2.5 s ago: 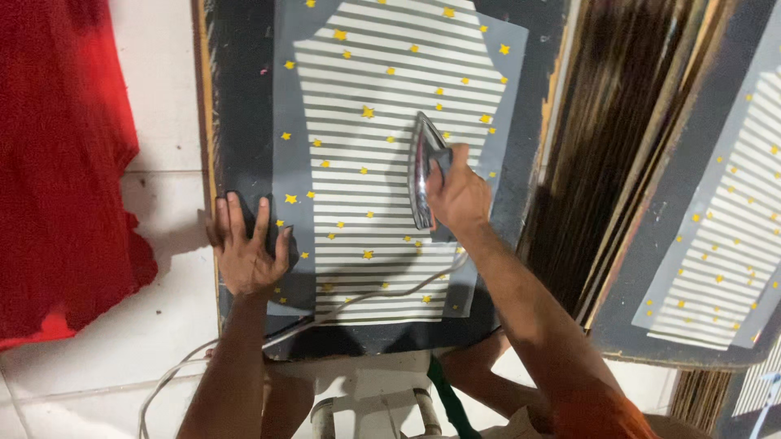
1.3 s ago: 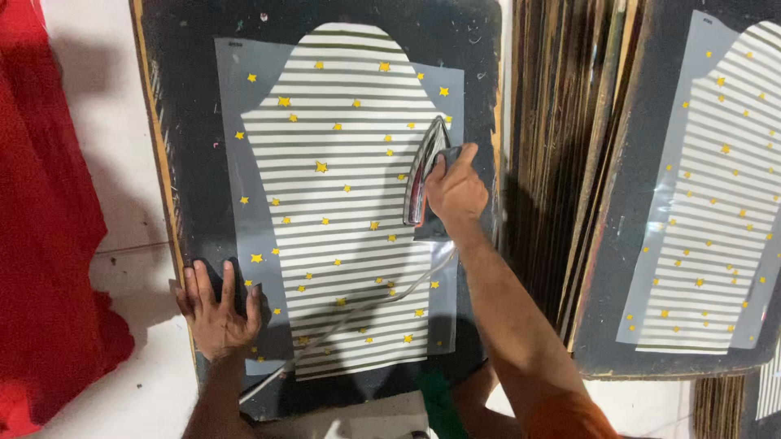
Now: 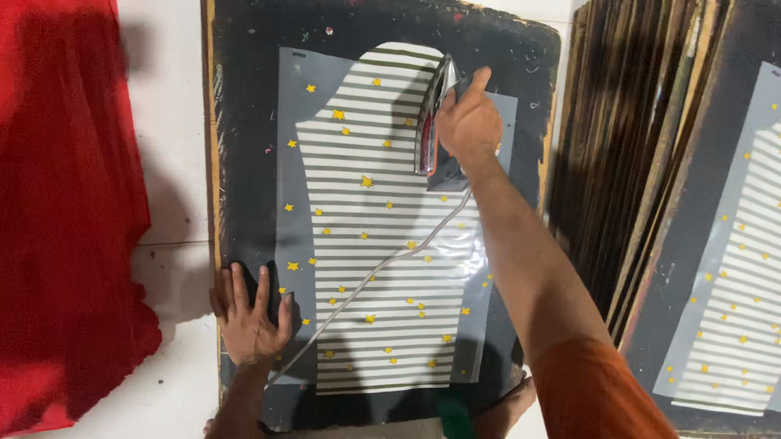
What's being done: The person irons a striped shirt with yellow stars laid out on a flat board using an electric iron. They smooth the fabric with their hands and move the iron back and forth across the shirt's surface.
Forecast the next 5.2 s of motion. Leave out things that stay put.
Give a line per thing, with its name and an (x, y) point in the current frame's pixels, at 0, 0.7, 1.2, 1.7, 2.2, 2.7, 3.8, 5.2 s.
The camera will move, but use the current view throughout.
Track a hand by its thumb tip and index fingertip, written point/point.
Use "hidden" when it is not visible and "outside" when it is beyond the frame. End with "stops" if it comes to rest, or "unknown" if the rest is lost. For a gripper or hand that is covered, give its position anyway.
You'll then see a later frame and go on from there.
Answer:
chrome electric iron: (439, 122) (393, 119) (364, 140) (384, 147) (451, 159) (481, 194) (473, 188) (447, 194)
right hand: (450, 96)/(490, 73) (393, 90)/(412, 80) (356, 118)/(381, 96) (380, 131)/(407, 95) (457, 137)/(480, 126) (495, 175)/(518, 168) (492, 166)/(516, 163) (451, 173)/(482, 153)

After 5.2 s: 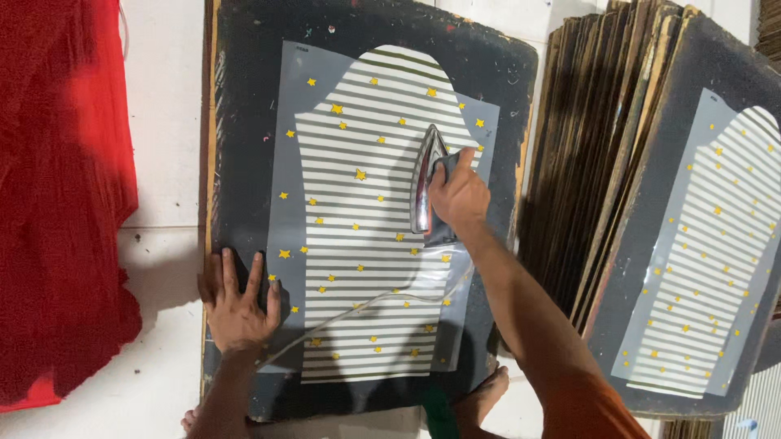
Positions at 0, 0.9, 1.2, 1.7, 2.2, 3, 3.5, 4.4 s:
chrome electric iron: (433, 185) (349, 120) (376, 149) (474, 184) (388, 192) (414, 199) (445, 216) (311, 242)
right hand: (438, 165)/(466, 149) (344, 103)/(381, 70) (369, 126)/(403, 95) (490, 164)/(522, 153) (382, 178)/(407, 157) (411, 188)/(437, 168) (448, 201)/(479, 183) (308, 245)/(321, 223)

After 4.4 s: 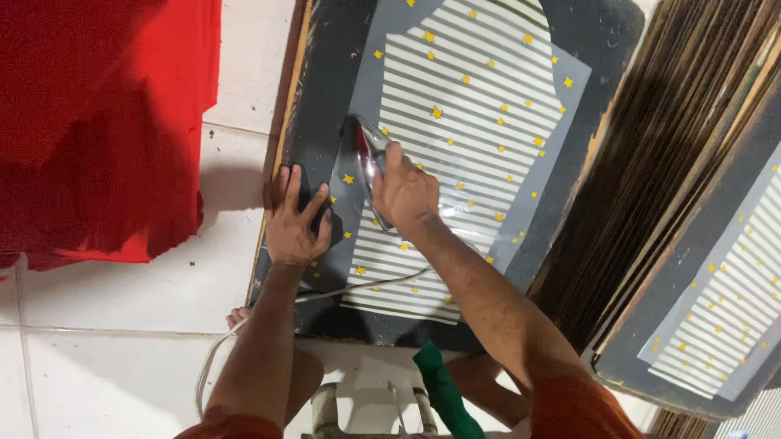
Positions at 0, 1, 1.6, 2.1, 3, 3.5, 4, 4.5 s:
chrome electric iron: (378, 173) (428, 222) (398, 259) (456, 300) (428, 297) (466, 283) (393, 197) (489, 220)
left hand: (327, 210)/(327, 186) (324, 231)/(319, 209) (272, 334)/(257, 322) (271, 317)/(222, 308) (341, 280)/(320, 258) (396, 301)/(381, 263) (393, 298)/(370, 259) (396, 301)/(373, 262)
right hand: (375, 174)/(391, 156) (424, 224)/(444, 206) (395, 259)/(413, 235) (454, 281)/(483, 271) (423, 294)/(443, 281) (464, 277)/(486, 266) (386, 195)/(401, 184) (489, 205)/(510, 200)

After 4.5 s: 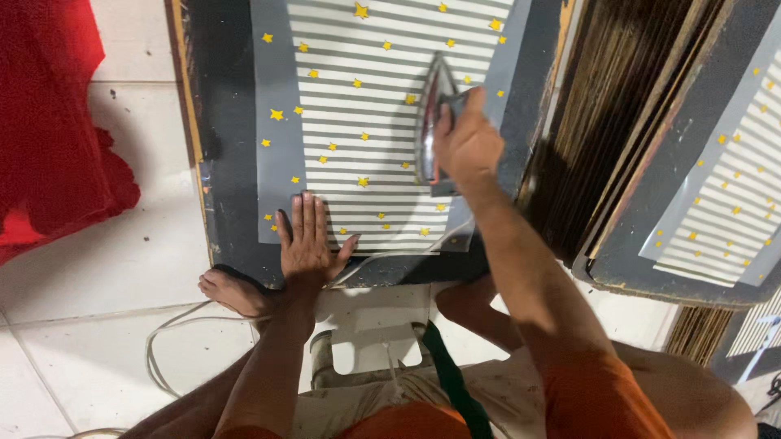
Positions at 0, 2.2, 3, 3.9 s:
chrome electric iron: (439, 126) outside outside hidden
black board with striped fabric and star film: (378, 116) hidden (374, 65) (557, 80)
left hand: (358, 236)/(320, 199) outside (191, 241)/(181, 229) (351, 147)/(335, 157)

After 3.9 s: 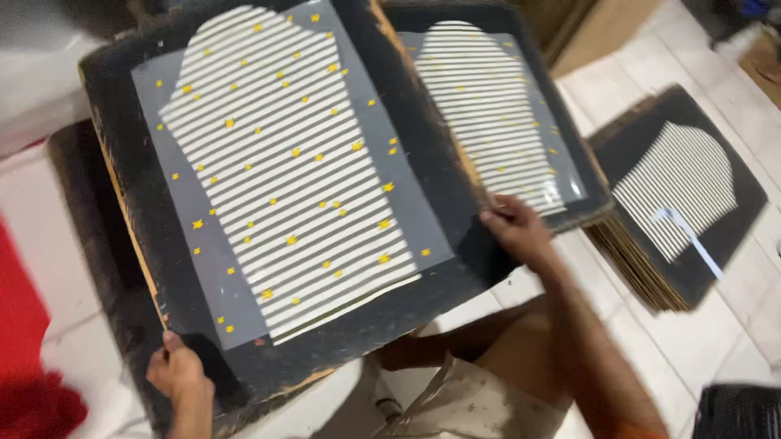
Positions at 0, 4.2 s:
black board with striped fabric and star film: (287, 183) outside
left hand: (169, 331)/(175, 345) outside
right hand: (489, 208)/(494, 198) (312, 377)/(311, 361)

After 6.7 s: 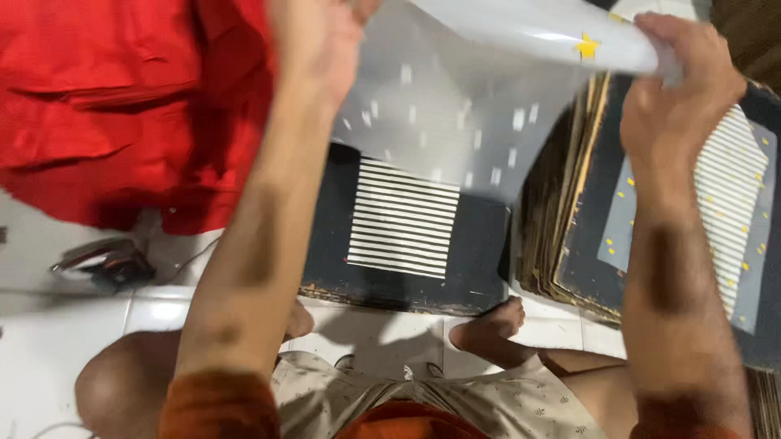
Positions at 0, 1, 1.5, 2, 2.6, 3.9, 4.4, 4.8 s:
translucent transfer sheet with yellow stars: (470, 98) (420, 182) (420, 166) stops
right hand: (655, 81)/(635, 26) (477, 254)/(487, 242) (457, 255)/(468, 239) (466, 247)/(477, 230) (452, 264)/(467, 244) (469, 273)/(495, 256) (459, 273)/(477, 249) (451, 285)/(462, 257)

